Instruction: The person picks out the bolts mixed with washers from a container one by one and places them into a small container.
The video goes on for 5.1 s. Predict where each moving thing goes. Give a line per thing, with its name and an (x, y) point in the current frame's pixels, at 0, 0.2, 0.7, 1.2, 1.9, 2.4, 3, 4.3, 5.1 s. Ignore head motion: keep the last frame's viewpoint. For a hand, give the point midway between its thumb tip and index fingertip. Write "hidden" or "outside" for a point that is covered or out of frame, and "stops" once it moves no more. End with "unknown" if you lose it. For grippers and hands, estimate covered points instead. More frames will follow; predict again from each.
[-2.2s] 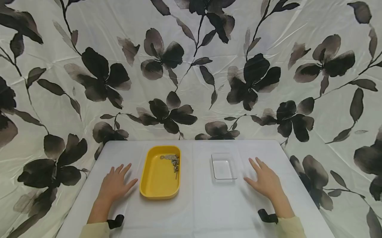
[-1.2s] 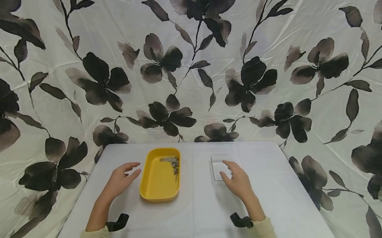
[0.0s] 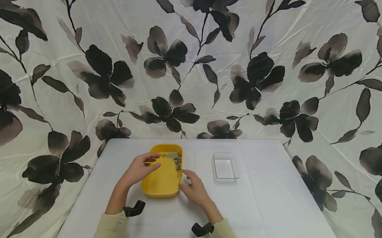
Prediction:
left hand: (157, 159) (157, 159) (161, 160) (168, 157) (171, 159) (171, 159) (169, 158) (171, 162) (175, 166)
right hand: (175, 175) (173, 177) (174, 178) (174, 178) (174, 177) (174, 177) (174, 177) (174, 177) (195, 169)

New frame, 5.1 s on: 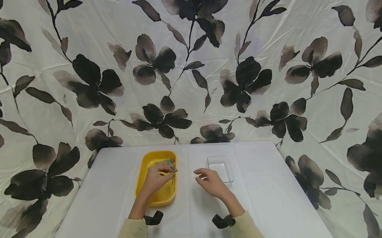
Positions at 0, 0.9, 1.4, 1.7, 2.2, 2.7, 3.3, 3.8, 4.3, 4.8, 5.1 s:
small silver bolt: (175, 171) (180, 174) (187, 175) (194, 174) (205, 169) (212, 164) (217, 166) (221, 168) (208, 178) stops
left hand: (168, 172) (174, 176) (181, 176) (186, 174) (197, 170) (204, 164) (208, 166) (212, 169) (211, 169) (205, 166) (200, 165)
right hand: (189, 174) (222, 165) (224, 167) (224, 170) (224, 172) stops

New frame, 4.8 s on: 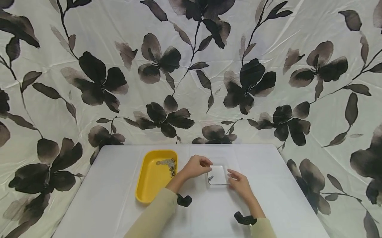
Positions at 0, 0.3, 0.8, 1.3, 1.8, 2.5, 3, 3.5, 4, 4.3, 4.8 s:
left hand: (206, 166) (201, 165) (186, 159) (165, 153) (155, 147) (162, 155) (168, 159) (167, 163) (167, 162) stops
right hand: (222, 174) (223, 173) (223, 163) (197, 160) (172, 171) (167, 181) stops

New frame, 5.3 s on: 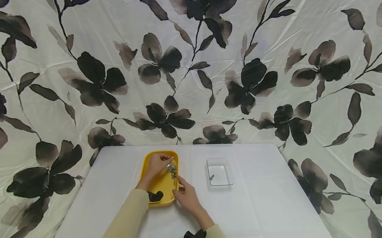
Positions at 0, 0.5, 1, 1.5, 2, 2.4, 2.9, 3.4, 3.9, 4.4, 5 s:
small silver bolt: (172, 158) (176, 160) (191, 160) (201, 165) (211, 170) (217, 171) (222, 171) (225, 171) (226, 171) (222, 176) (216, 183)
left hand: (167, 159) (171, 159) (183, 160) (193, 163) (202, 167) (208, 169) (212, 169) (216, 169) (218, 169) (217, 169) (211, 173)
right hand: (170, 181) (178, 175) (196, 169) (211, 167) (220, 169) (224, 173) stops

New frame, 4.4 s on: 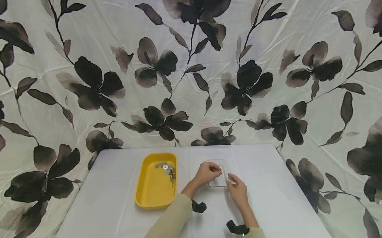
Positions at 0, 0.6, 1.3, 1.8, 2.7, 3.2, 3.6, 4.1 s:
small silver bolt: (217, 176) (211, 182) stops
left hand: (215, 170) (209, 174) (187, 177) (177, 175) (164, 170) (161, 168) (163, 169) (164, 171)
right hand: (222, 176) (222, 177) (221, 176) (221, 177) (212, 171) (184, 173) (171, 180) (168, 184)

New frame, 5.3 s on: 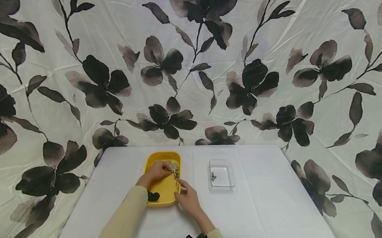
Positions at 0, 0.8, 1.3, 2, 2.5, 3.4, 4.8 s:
small silver bolt: hidden (172, 170) (172, 169) (173, 168) (174, 169) (186, 171) (208, 169)
left hand: (167, 171) (167, 170) (167, 170) (168, 168) (168, 168) (180, 171) (202, 169)
right hand: (171, 184) (172, 183) (171, 184) (171, 183) (176, 179) (190, 176) (210, 174)

